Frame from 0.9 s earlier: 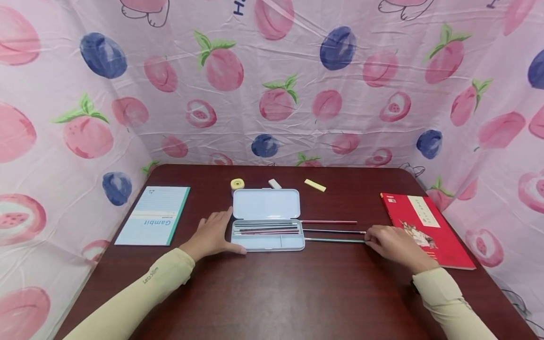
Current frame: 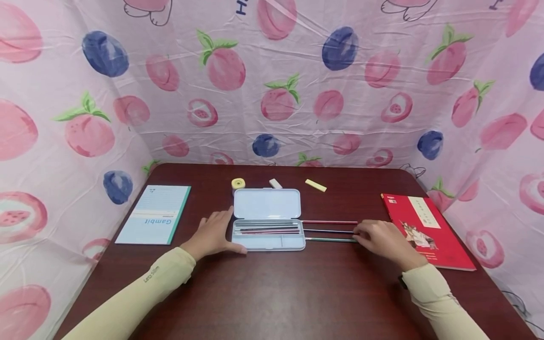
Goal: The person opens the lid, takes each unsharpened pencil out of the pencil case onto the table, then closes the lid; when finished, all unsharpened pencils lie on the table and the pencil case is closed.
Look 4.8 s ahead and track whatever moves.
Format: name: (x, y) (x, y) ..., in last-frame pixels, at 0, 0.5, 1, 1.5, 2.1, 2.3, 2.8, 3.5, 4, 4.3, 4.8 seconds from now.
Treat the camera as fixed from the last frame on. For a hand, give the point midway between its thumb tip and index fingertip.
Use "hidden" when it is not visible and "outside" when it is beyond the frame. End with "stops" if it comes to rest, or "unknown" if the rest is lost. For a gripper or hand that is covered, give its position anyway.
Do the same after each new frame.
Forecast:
dark green pencil with eraser: hidden hidden hidden hidden (266, 222) (267, 223) (268, 223) (270, 222) (287, 221) (296, 220) (315, 220)
right hand: (359, 239) (327, 231) (304, 225) (301, 225) (301, 226) (300, 226) (301, 225) (304, 225) (323, 223) (332, 224) (350, 224)

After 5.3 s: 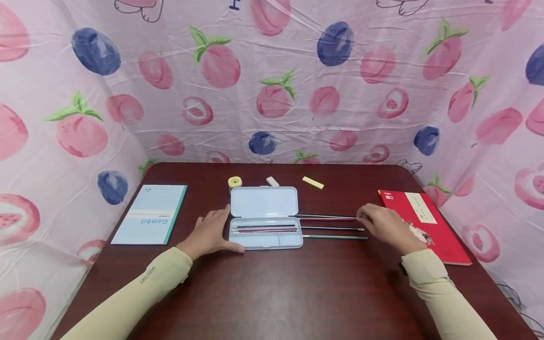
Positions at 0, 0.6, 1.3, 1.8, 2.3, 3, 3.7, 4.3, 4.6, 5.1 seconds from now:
right hand: (363, 222) (359, 214) (353, 213) (353, 213) (333, 213) (297, 227) (298, 228) (298, 227) (298, 227) (304, 224)

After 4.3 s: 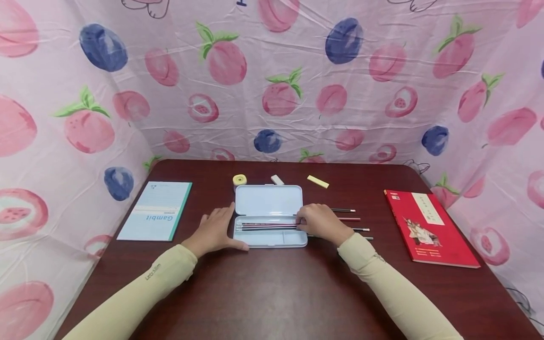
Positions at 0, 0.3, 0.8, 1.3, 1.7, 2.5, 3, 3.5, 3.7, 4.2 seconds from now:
red striped pencil: (271, 227) (271, 225) (278, 224) (297, 227) (305, 230) (328, 240) (337, 244) (341, 245) stops
right hand: (302, 227) (302, 226) (309, 224) (330, 229) (340, 235) (363, 247) (374, 250) (378, 252) stops

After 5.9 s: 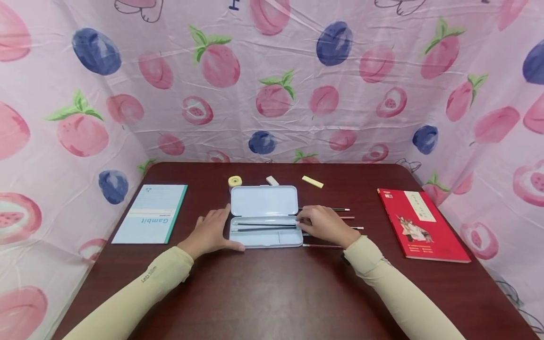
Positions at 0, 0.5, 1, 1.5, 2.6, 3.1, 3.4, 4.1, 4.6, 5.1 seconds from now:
black striped pencil: (267, 229) (267, 229) (267, 229) (266, 228) (270, 226) (279, 225) (287, 227) (304, 232) (315, 241) (323, 251)
right hand: (302, 225) (296, 226) (296, 227) (297, 227) (300, 224) (313, 225) (323, 229) (340, 238) (352, 246) (362, 254)

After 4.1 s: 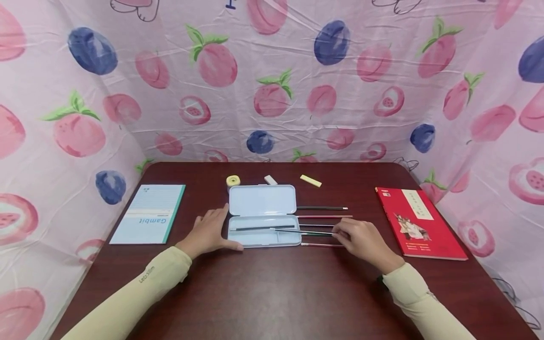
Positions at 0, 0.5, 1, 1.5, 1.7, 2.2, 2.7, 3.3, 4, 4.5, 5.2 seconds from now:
black striped pencil: (303, 231) (313, 240) (321, 250) (330, 254) stops
right hand: (339, 237) (350, 245) (360, 253) (366, 258) (365, 259) (364, 259) (343, 239) (303, 223) (295, 226) stops

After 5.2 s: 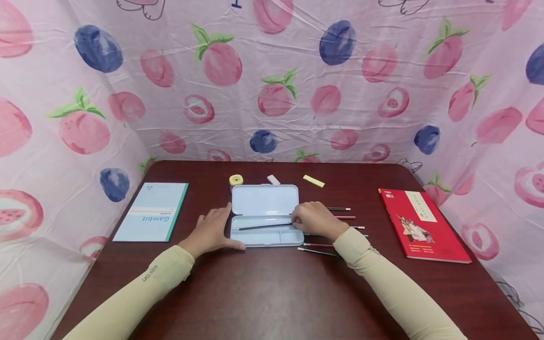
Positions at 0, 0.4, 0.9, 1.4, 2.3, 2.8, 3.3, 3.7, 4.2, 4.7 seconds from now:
dark blue pencil: (267, 226) (268, 225) (281, 225) (291, 231) (307, 250) (317, 259) (325, 263) stops
right hand: (299, 224) (301, 221) (316, 223) (329, 233) (346, 255) (357, 265) (365, 271) stops

